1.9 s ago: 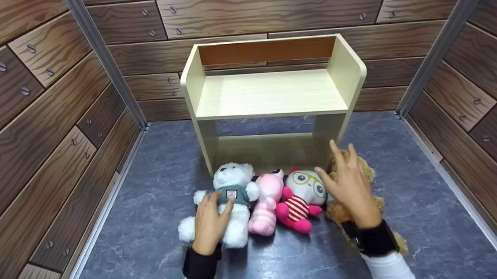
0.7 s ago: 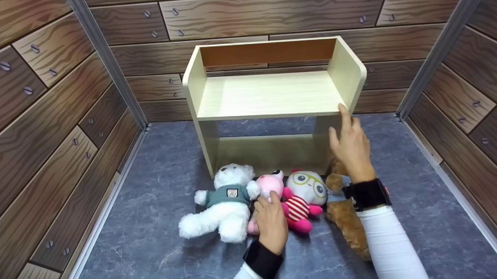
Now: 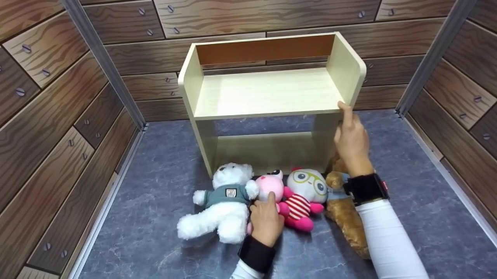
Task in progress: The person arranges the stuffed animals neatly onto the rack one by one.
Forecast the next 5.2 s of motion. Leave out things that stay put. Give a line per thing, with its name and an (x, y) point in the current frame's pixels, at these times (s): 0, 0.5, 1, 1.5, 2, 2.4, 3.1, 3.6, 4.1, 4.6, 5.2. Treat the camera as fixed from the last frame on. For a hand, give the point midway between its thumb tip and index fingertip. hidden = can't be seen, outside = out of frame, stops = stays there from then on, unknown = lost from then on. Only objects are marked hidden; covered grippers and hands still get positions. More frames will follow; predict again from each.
pink hippo plush toy: (268, 193) (268, 192) (269, 192) (273, 188) (273, 167) (254, 149) (214, 82) (221, 77) (215, 78) (214, 77) (218, 70)
left hand: (281, 209) (280, 208) (278, 208) (278, 204) (277, 189) (252, 163) (221, 99) (225, 89) (220, 92) (228, 97) (232, 90)

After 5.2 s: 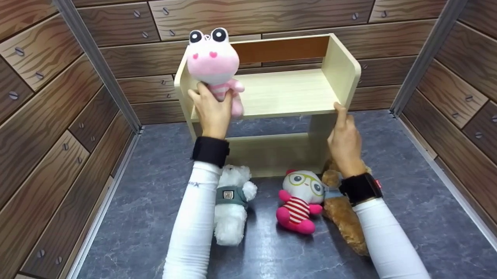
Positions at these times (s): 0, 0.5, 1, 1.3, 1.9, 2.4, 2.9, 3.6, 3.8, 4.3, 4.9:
pink hippo plush toy: (215, 71) (224, 64) (226, 62) (229, 59) (226, 55) (222, 54) (224, 54) (225, 54) (222, 54) (213, 55) (213, 55)
left hand: (229, 92) (235, 82) (236, 82) (239, 78) (238, 74) (235, 74) (241, 79) (252, 83) (250, 85) (241, 85) (241, 87)

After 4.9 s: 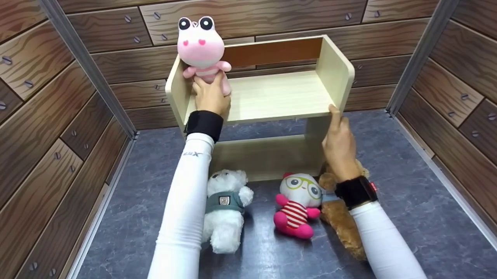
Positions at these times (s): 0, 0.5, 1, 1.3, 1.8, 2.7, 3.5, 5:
left hand: (234, 90) (235, 97) (231, 110) stops
right hand: (337, 125) (337, 125) (337, 125) (337, 124) (336, 124) (334, 129) (299, 192) (297, 206)

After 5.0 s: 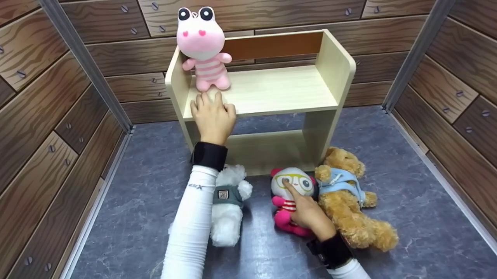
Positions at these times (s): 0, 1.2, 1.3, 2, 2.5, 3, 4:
panda plush with yellow glasses: (292, 198) (295, 181) (296, 174) (303, 123) (307, 80) (293, 66) (292, 55)
right hand: (295, 200) (303, 191) (304, 185) (307, 139) (307, 101) (296, 84) (286, 86)

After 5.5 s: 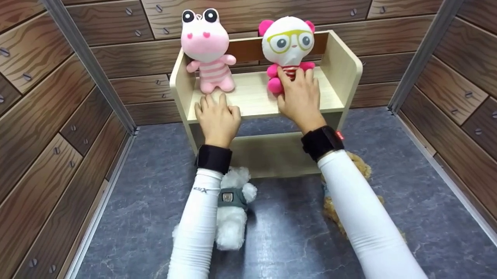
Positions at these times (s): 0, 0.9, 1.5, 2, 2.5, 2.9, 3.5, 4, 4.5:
panda plush with yellow glasses: (288, 57) (288, 54) (288, 53) (290, 52) (295, 51) (305, 50) (309, 50) stops
right hand: (285, 87) (279, 89) (275, 86) (273, 87) (281, 85) (291, 84) (295, 86) (298, 87) (311, 104)

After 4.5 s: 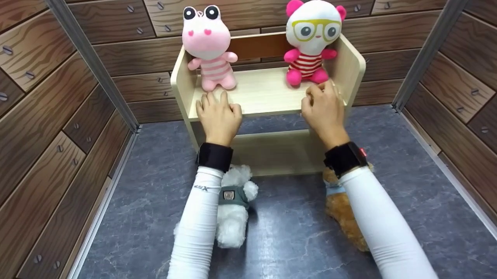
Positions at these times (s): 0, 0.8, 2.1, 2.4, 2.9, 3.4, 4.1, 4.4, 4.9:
white teddy bear in green shirt: (232, 204) (232, 204) (232, 204) (232, 204) (230, 208) (232, 211) (239, 200) (242, 188) (243, 166)
left hand: (235, 106) (236, 106) (236, 168) (233, 184) (231, 186) (236, 194) (242, 183) (244, 173) (247, 157)

